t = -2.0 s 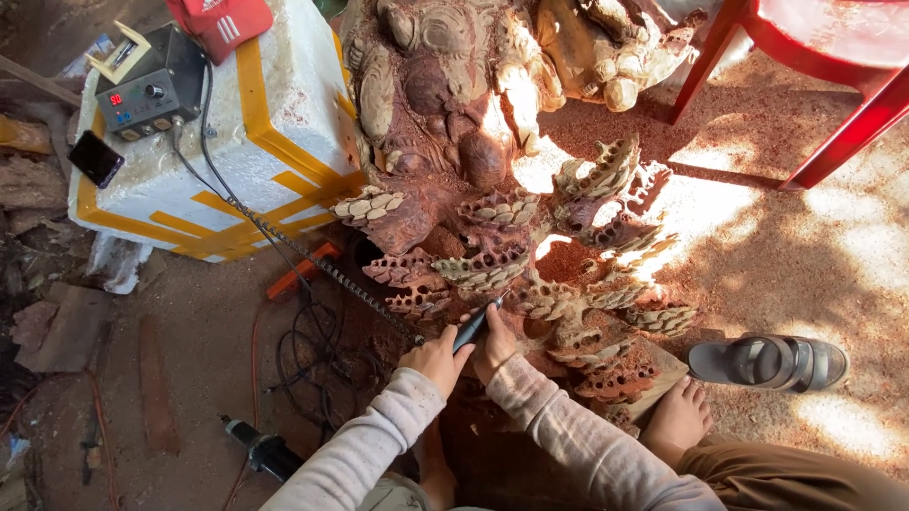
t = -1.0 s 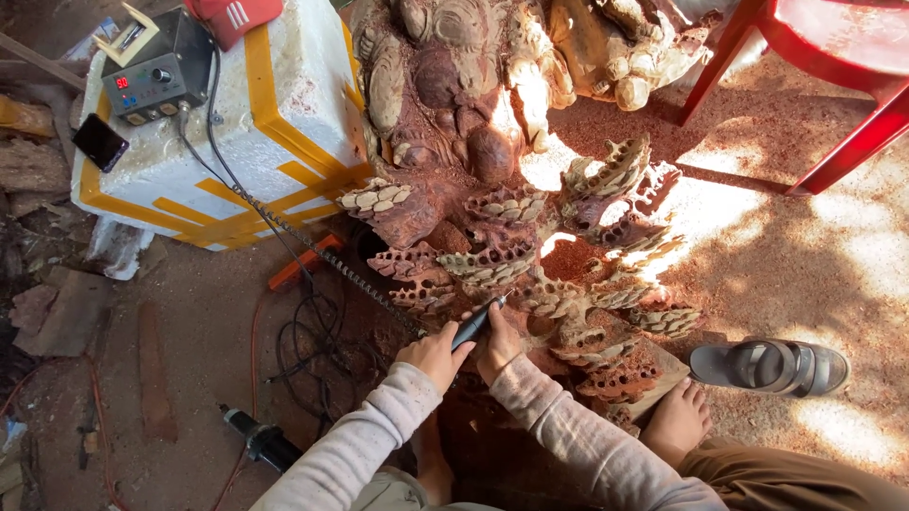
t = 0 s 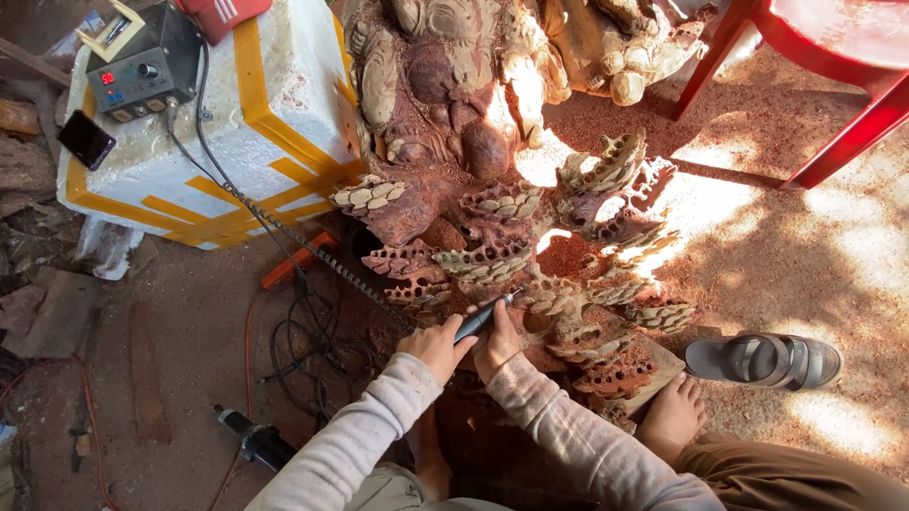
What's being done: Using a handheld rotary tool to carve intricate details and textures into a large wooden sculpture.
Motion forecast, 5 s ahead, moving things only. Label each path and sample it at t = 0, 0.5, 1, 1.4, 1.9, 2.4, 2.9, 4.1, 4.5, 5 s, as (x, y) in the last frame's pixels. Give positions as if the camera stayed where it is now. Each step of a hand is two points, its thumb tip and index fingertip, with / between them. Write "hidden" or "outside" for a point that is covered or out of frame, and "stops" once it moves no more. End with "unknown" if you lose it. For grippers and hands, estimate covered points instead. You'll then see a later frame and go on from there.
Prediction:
dark pen-style rotary carving tool: (476, 321) (474, 320) (483, 316) (496, 310) (498, 308) (491, 312) (490, 316) (484, 316) (488, 316) (494, 312)
left hand: (470, 340)/(456, 325) (471, 337)/(457, 323) (479, 337)/(463, 320) (491, 332)/(471, 315) (498, 329)/(472, 313) (488, 334)/(465, 314) (489, 333)/(466, 315) (483, 335)/(459, 318) (486, 335)/(464, 318) (492, 330)/(471, 317)

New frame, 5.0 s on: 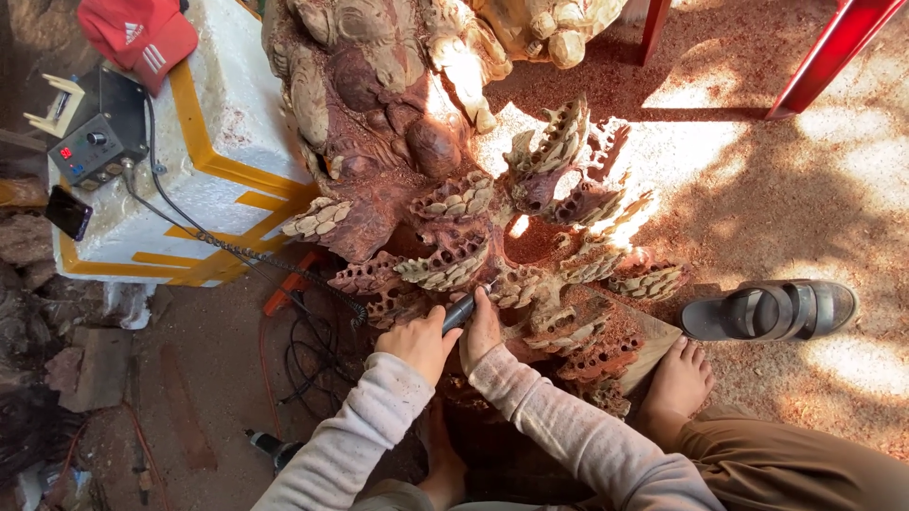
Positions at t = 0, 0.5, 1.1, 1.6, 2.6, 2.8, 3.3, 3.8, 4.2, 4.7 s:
dark pen-style rotary carving tool: (459, 312) (427, 367) (395, 419) (396, 396) (420, 373) (390, 393) (417, 423) (452, 409) (453, 401) (419, 376)
left hand: (454, 333)/(435, 321) (423, 392)/(402, 381) (390, 441)/(377, 438) (393, 416)/(379, 419) (377, 377)/(382, 397) (319, 459)/(316, 467) (425, 425)/(410, 393) (459, 395)/(445, 379) (459, 393)/(445, 372) (444, 359)/(418, 341)
right hand: (482, 288)/(455, 296) (448, 335)/(436, 353) (418, 384)/(406, 400) (413, 363)/(401, 379) (447, 320)/(438, 338) (452, 329)/(443, 340) (438, 361)/(427, 376) (458, 355)/(457, 371) (457, 355)/(468, 378) unknown

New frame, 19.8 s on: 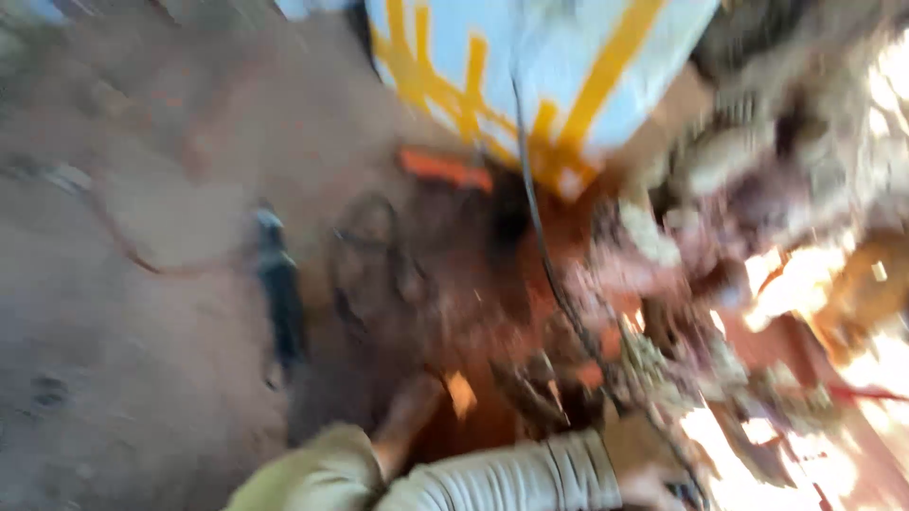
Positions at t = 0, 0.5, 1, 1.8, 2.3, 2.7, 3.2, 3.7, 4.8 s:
dark pen-style rotary carving tool: (685, 490) (652, 433) (587, 441) (617, 465) outside outside (622, 455) (589, 477) (551, 440)
left hand: (649, 474)/(674, 452) (677, 450)/(688, 441) (671, 499)/(697, 483) outside outside outside (644, 470)/(661, 465) (600, 489)/(621, 486) (578, 457)/(596, 461)

